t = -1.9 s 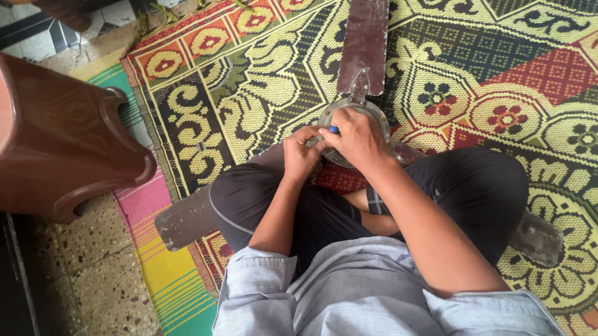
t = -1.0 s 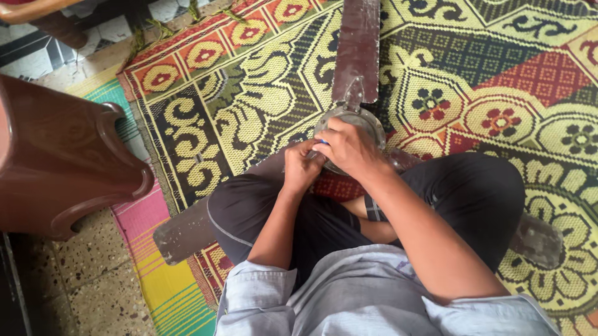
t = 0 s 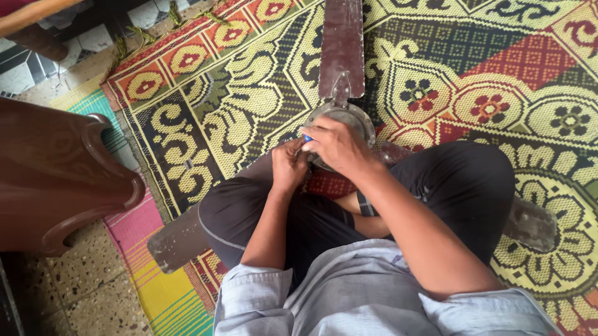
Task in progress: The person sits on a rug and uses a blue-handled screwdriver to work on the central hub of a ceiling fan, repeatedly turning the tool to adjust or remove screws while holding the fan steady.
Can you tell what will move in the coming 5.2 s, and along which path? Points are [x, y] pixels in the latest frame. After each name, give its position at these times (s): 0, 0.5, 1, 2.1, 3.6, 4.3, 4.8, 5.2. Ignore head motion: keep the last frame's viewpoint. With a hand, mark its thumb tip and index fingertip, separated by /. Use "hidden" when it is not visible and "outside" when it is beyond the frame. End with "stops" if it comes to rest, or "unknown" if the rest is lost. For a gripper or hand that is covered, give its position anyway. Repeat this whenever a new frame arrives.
blue-handled screwdriver: [307, 140] [310, 146] [317, 127] [309, 133] [310, 125] [311, 131] [304, 131] [304, 135]
left hand: [307, 149]/[311, 136] [314, 152]/[312, 143] [264, 155]/[258, 140] [312, 140]/[310, 129] [310, 143]/[311, 129] [311, 140]/[307, 131] [309, 138]/[307, 127] [312, 140]/[314, 131]
right hand: [307, 144]/[304, 130] [318, 138]/[308, 132] [315, 133]/[313, 113] [313, 134]/[302, 117] [303, 140]/[295, 129] [304, 135]/[314, 131] [303, 136]/[302, 121] [309, 132]/[298, 122]

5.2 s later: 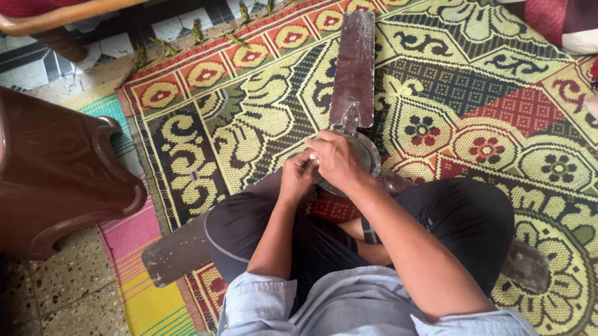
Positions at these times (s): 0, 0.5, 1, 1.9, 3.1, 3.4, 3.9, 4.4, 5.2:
left hand: [319, 160]/[321, 151] [317, 160]/[316, 147] [318, 160]/[318, 152] [315, 163]/[320, 156] [313, 161]/[317, 154] [315, 162]/[316, 158] [314, 159]/[314, 153] [313, 160]/[322, 156] [318, 164]/[309, 147]
right hand: [319, 151]/[309, 140] [318, 156]/[311, 142] [313, 153]/[307, 139] [318, 151]/[309, 144] [316, 152]/[310, 138] [322, 153]/[309, 148] [311, 156]/[313, 144] [325, 153]/[316, 152] [320, 157]/[320, 146]

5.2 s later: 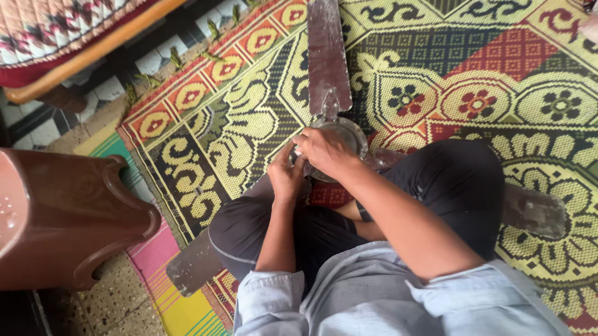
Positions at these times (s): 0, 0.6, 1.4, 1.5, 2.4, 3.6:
blue-handled screwdriver: [299, 147] [307, 148] [306, 152] [307, 152] [308, 154] [373, 155]
left hand: [304, 156]/[292, 142] [306, 164]/[301, 149] [308, 161]/[306, 148] [310, 162]/[305, 147] [309, 161]/[305, 151] [299, 179]/[294, 169]
right hand: [302, 150]/[300, 139] [308, 150]/[306, 141] [300, 155]/[308, 146] [299, 154]/[310, 148] [301, 157]/[311, 150] [389, 149]/[375, 142]

